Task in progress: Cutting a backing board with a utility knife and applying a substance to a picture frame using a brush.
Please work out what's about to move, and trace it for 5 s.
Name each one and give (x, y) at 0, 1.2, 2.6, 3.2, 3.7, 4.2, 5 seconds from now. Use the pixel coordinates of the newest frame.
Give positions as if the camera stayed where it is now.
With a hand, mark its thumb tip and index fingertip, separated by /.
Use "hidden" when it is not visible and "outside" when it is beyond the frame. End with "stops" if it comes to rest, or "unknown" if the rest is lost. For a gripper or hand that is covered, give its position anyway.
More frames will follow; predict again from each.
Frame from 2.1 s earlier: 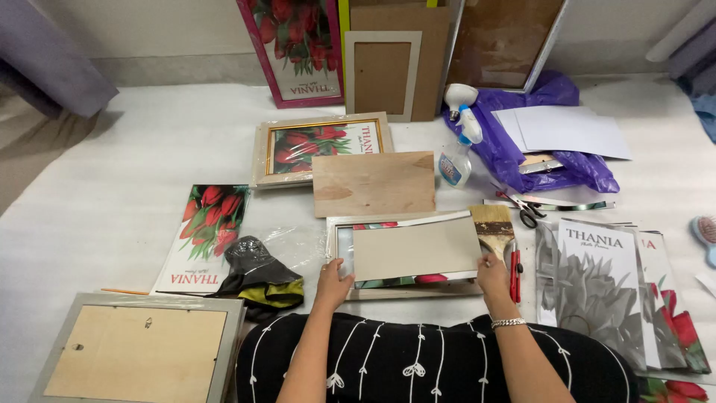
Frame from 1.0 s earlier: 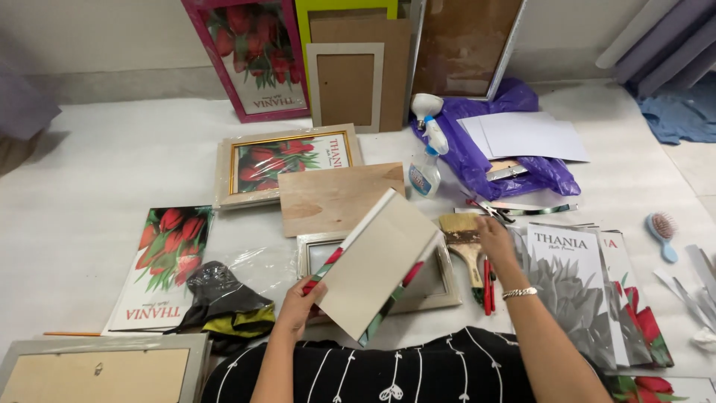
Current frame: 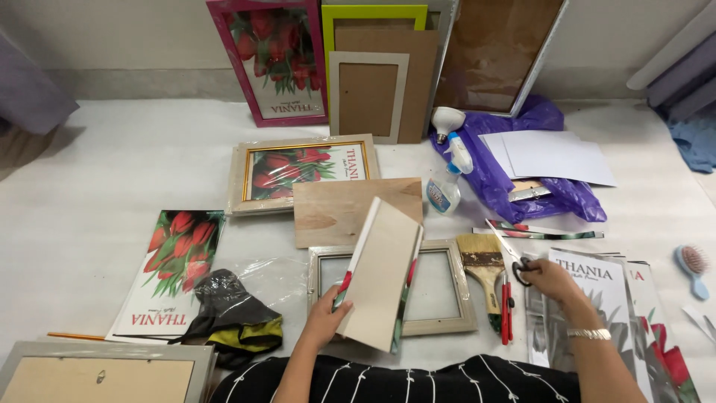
beige card sheet with tulip-print edges: (380, 274) (396, 277) (405, 283) (332, 243) (342, 250) (348, 251) (348, 251)
black-handled scissors: (516, 259) (438, 278) (460, 245) (444, 323) (422, 328) (421, 323) (420, 321)
left hand: (348, 307)/(349, 289) (383, 339)/(374, 298) (371, 335)/(371, 303) (335, 298)/(326, 277) (340, 304)/(329, 279) (344, 306)/(334, 280) (345, 307)/(335, 280)
right hand: (521, 277)/(524, 275) (426, 296)/(446, 288) (449, 245)/(460, 242) (428, 343)/(435, 342) (411, 332)/(417, 346) stops

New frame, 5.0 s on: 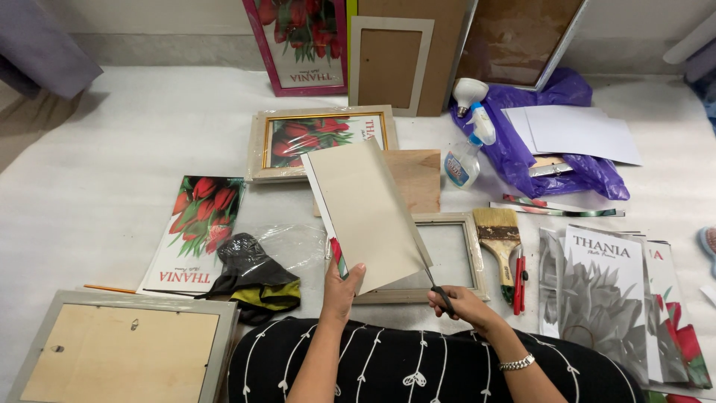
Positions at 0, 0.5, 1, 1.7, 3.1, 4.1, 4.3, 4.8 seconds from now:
beige card sheet with tulip-print edges: (366, 216) (363, 216) (362, 214) (373, 219) (382, 222) (390, 225) stops
black-handled scissors: (434, 287) (435, 285) (436, 284) (437, 280) (441, 275) stops
left hand: (361, 269)/(353, 244) (360, 267)/(350, 242) (364, 271)/(350, 242) (370, 276)/(360, 247) (375, 278)/(366, 252) (380, 284)/(374, 256) stops
right hand: (428, 293)/(432, 308) (429, 289)/(435, 307) (428, 292)/(439, 308) (430, 287)/(436, 304) (432, 284)/(438, 300) (438, 279)/(446, 295) stops

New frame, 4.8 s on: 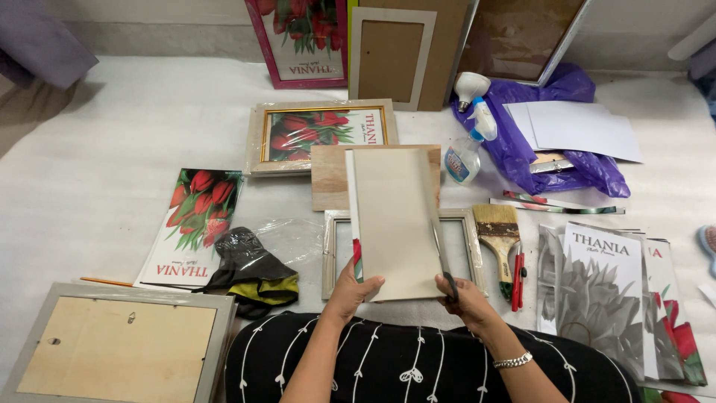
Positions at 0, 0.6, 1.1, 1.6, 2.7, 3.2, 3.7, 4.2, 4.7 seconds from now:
beige card sheet with tulip-print edges: (394, 224) (400, 227) (404, 230) (409, 232) (412, 235) (389, 260) (402, 267) stops
left hand: (381, 282)/(373, 252) (385, 285)/(379, 254) (385, 289)/(380, 257) (388, 289)/(382, 259) (396, 292)/(389, 268) (373, 269)/(363, 259) (380, 283)/(376, 272) (380, 282)/(374, 272) (384, 288)/(378, 273)
right hand: (437, 277)/(442, 291) (442, 273)/(450, 288) (443, 272)/(441, 285) (447, 270)/(441, 281) (451, 268)/(447, 281) (431, 284)/(440, 297) (441, 275)/(432, 289) stops

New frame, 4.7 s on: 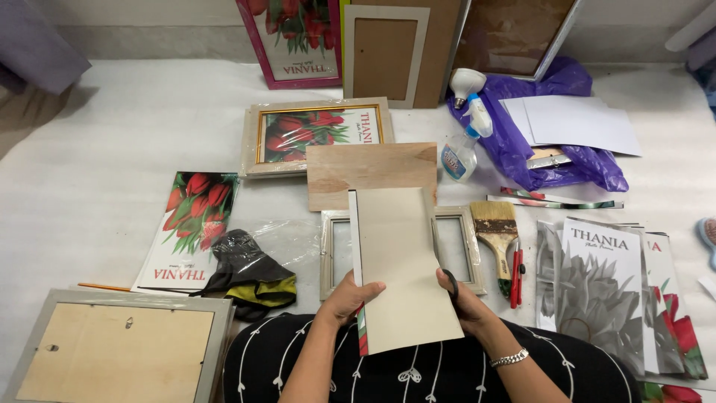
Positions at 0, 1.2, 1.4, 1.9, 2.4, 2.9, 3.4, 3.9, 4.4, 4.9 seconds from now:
beige card sheet with tulip-print edges: (403, 270) (405, 272) (404, 272) (405, 275) (407, 277) (405, 278) (407, 279) (409, 283) stops
black-handled scissors: (443, 266) (444, 267) (443, 266) (446, 264) (449, 263) (448, 265) (451, 262) (455, 259) stops
left hand: (381, 289)/(375, 273) (383, 292)/(376, 277) (383, 293)/(376, 277) (385, 294)/(379, 280) (388, 299)/(382, 283) (386, 299)/(384, 285) (389, 302)/(388, 287) (390, 305)/(389, 290) stops
right hand: (440, 271)/(429, 286) (440, 271)/(434, 289) (439, 271)/(438, 291) (441, 269)/(437, 288) (444, 265)/(437, 284) (445, 273)/(438, 286) (446, 268)/(441, 284) (453, 264)/(447, 282) (448, 262)/(449, 282) (449, 261)/(443, 280)

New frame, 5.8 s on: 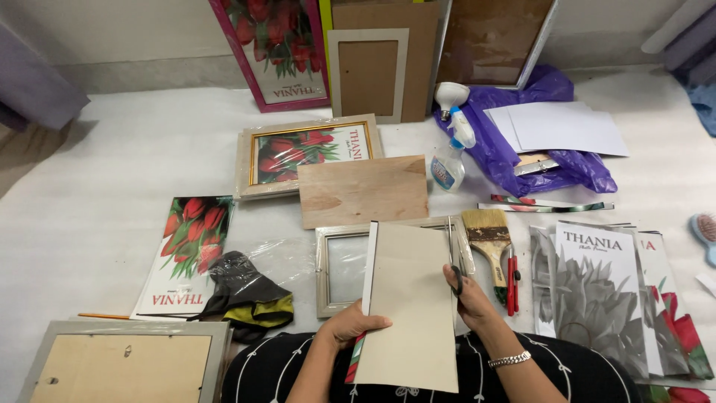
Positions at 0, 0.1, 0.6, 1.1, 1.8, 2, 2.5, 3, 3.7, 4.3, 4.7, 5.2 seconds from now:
beige card sheet with tulip-print edges: (407, 305) (406, 304) (409, 311) (396, 298) (391, 293) (380, 281) (350, 272) (401, 261) (357, 264) (362, 274) (398, 297) (405, 298)
black-handled scissors: (453, 264) (453, 264) (462, 260) (525, 234) (599, 209) (569, 243) (566, 235) (548, 236) (457, 239) (557, 181) (512, 207) (475, 254)
thin tulip-print paper strip: hidden hidden hidden (482, 242) (578, 211) (534, 226) (548, 211) (502, 211) (457, 258) (542, 184) (534, 183) (534, 183)
left hand: (386, 325)/(386, 306) (386, 325)/(386, 306) (389, 327)/(388, 308) (377, 311)/(370, 296) (367, 305)/(363, 282) (354, 290)/(346, 271) (327, 287)/(320, 273) (358, 255)/(370, 262) (335, 264)/(348, 270) (331, 271)/(340, 273) (371, 256)/(370, 257) (393, 249)/(394, 248)
right hand: (447, 268)/(442, 282) (447, 267)/(444, 283) (453, 261)/(448, 273) (522, 216)/(513, 228) (604, 190)/(573, 214) (579, 228)/(551, 238) (569, 223)/(538, 238) (534, 250)/(519, 233) (450, 249)/(459, 248) (542, 196)/(538, 197) (498, 231)/(495, 223) (449, 267)/(459, 256)

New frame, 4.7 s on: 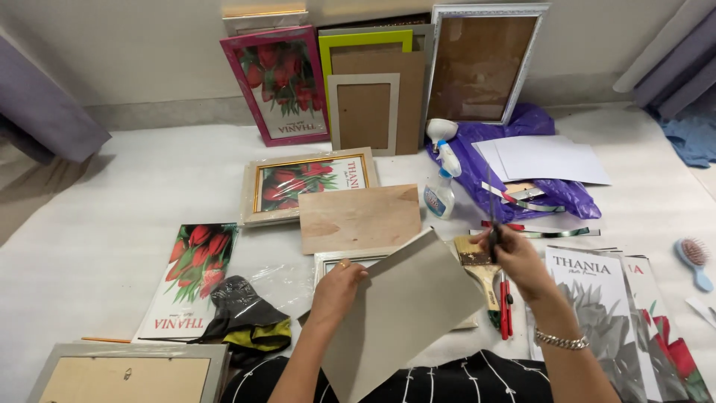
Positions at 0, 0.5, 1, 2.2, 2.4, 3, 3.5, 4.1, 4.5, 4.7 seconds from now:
beige card sheet with tulip-print edges: (392, 313) (398, 314) (376, 285) (340, 286) stops
black-handled scissors: (493, 227) (462, 271) (465, 288) (429, 329) (426, 324) stops
left hand: (366, 274)/(365, 275) (386, 268)/(388, 266) (379, 309)/(369, 309) (337, 306)/(326, 293) (336, 307)/(323, 294) (334, 308)/(327, 296) (333, 308)/(326, 297) (333, 309)/(325, 296) (334, 308)/(326, 295) (338, 313)/(334, 299)
right hand: (482, 249)/(479, 242) (438, 284)/(448, 274) (441, 292)/(446, 295) (420, 334)/(434, 351) (424, 332)/(434, 354) (424, 334)/(435, 351) stops

